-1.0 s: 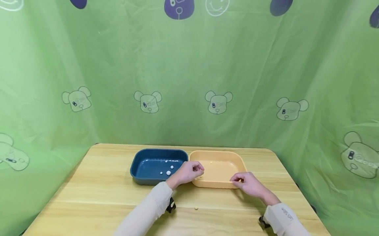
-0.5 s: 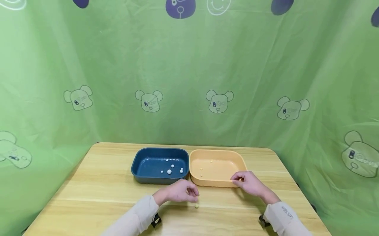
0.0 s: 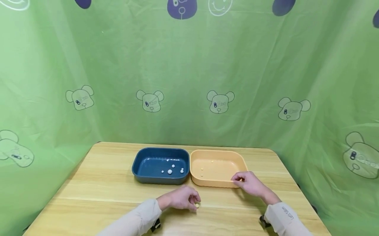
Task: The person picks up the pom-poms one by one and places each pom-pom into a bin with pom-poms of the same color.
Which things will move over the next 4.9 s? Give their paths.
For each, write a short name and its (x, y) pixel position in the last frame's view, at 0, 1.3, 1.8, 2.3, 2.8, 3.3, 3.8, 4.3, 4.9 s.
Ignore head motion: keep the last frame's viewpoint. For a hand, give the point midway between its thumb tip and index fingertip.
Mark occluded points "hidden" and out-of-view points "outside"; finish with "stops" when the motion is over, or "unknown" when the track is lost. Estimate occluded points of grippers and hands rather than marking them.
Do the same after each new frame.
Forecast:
small yellow pom-pom: (197, 206) (200, 212) (204, 206) (205, 188) (206, 178) (204, 170) (204, 164) (207, 162) (208, 164)
left hand: (207, 206) (209, 212) (213, 206) (215, 189) (216, 179) (213, 172) (214, 164) (217, 163) (218, 164)

